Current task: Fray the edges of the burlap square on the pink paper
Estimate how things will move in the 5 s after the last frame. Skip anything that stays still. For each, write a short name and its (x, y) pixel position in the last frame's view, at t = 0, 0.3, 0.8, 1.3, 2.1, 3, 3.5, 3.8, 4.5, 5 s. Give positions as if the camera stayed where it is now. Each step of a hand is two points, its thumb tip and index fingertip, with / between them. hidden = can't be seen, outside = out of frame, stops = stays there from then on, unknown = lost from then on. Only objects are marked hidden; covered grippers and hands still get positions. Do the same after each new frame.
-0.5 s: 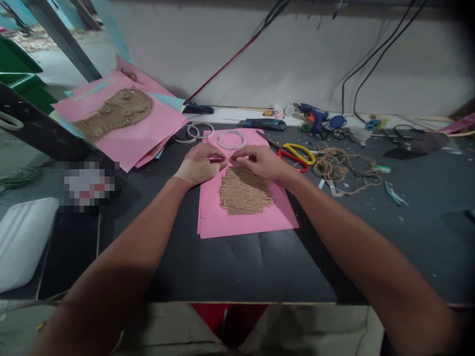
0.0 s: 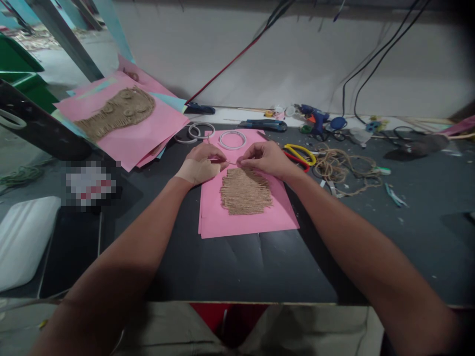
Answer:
right hand: (240, 164)/(244, 161) (237, 164)/(239, 162) (244, 160)/(246, 161) (240, 165)/(240, 163) (239, 163)/(240, 165) (239, 164)/(238, 165) (239, 165)/(239, 166) (239, 165)/(238, 166) (241, 166)/(236, 168) (246, 166)/(242, 167)

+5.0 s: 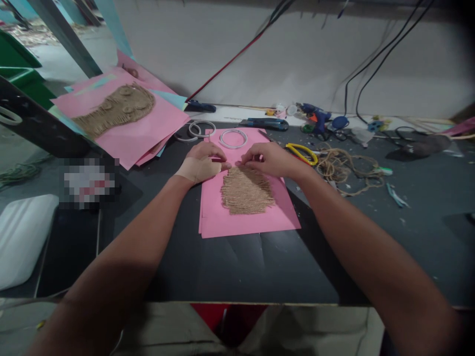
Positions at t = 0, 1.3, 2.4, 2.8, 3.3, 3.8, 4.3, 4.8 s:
left hand: (229, 166)/(226, 163) (229, 166)/(226, 162) (229, 166)/(226, 161) (229, 166)/(226, 162) (229, 166)/(226, 162) (229, 165)/(226, 163) (218, 147)/(216, 146) (223, 158)/(219, 152)

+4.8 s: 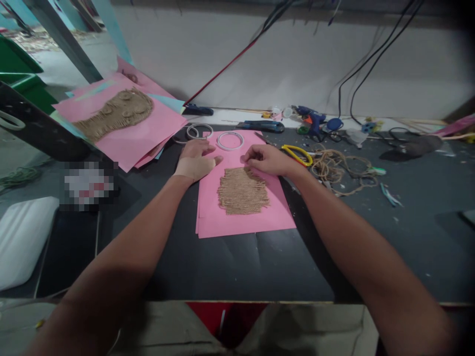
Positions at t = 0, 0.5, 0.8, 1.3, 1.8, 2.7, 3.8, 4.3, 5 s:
left hand: (220, 159)/(216, 154) (217, 156)/(211, 147) (216, 156)/(211, 148) (216, 156)/(210, 146) (216, 156)/(212, 149) (225, 162)/(226, 157) (229, 176)/(232, 168) stops
right hand: (248, 165)/(245, 162) (249, 165)/(245, 162) (248, 165)/(245, 162) (249, 165)/(244, 162) (249, 165)/(245, 162) (244, 161)/(243, 157) (238, 165)/(240, 166) stops

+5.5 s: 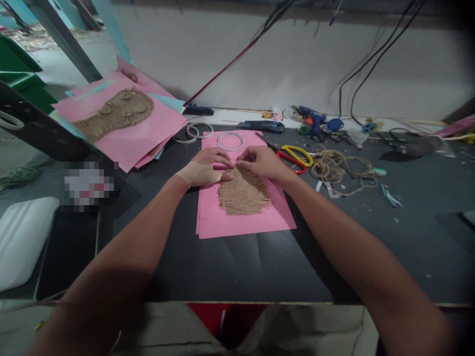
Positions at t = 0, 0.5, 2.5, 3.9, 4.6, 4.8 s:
left hand: (232, 178)/(232, 171) (232, 174)/(231, 171) (228, 157)/(224, 151) (219, 150)/(223, 148) (231, 153)/(228, 156) (234, 152)/(233, 154)
right hand: (238, 164)/(240, 164) (236, 164)/(240, 163) (324, 266)/(295, 235) (250, 157)/(239, 152) (247, 154)/(250, 153) (242, 156)/(247, 154)

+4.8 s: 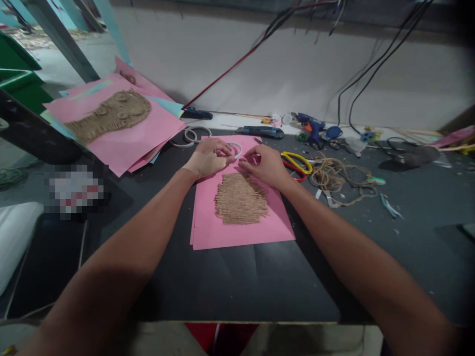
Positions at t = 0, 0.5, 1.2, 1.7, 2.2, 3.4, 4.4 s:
thin white tape roll: (229, 152) (231, 153) (231, 153) (228, 156) (213, 155) stops
left hand: (232, 158)/(232, 160) (234, 161)/(234, 160) (234, 163)/(235, 164) (228, 160)/(229, 161) (217, 152)/(216, 155) (227, 159)/(226, 159) (227, 161)/(227, 160)
right hand: (240, 162)/(246, 160) (236, 163)/(244, 159) (241, 162)/(245, 157) (249, 159)/(248, 158) (251, 160)/(249, 158) (278, 160)/(280, 155) (294, 159)/(300, 162)

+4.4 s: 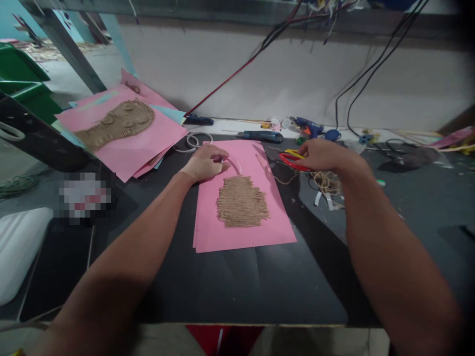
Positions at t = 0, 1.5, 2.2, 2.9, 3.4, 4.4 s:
red and yellow handled scissors: (289, 158) (259, 163) stops
left hand: (228, 165)/(228, 165) (228, 159)/(228, 153) stops
right hand: (293, 163)/(300, 165) (258, 174)/(264, 166) (260, 170)/(263, 165) (260, 168)/(261, 168) (259, 169)/(261, 170) (255, 170)/(265, 169)

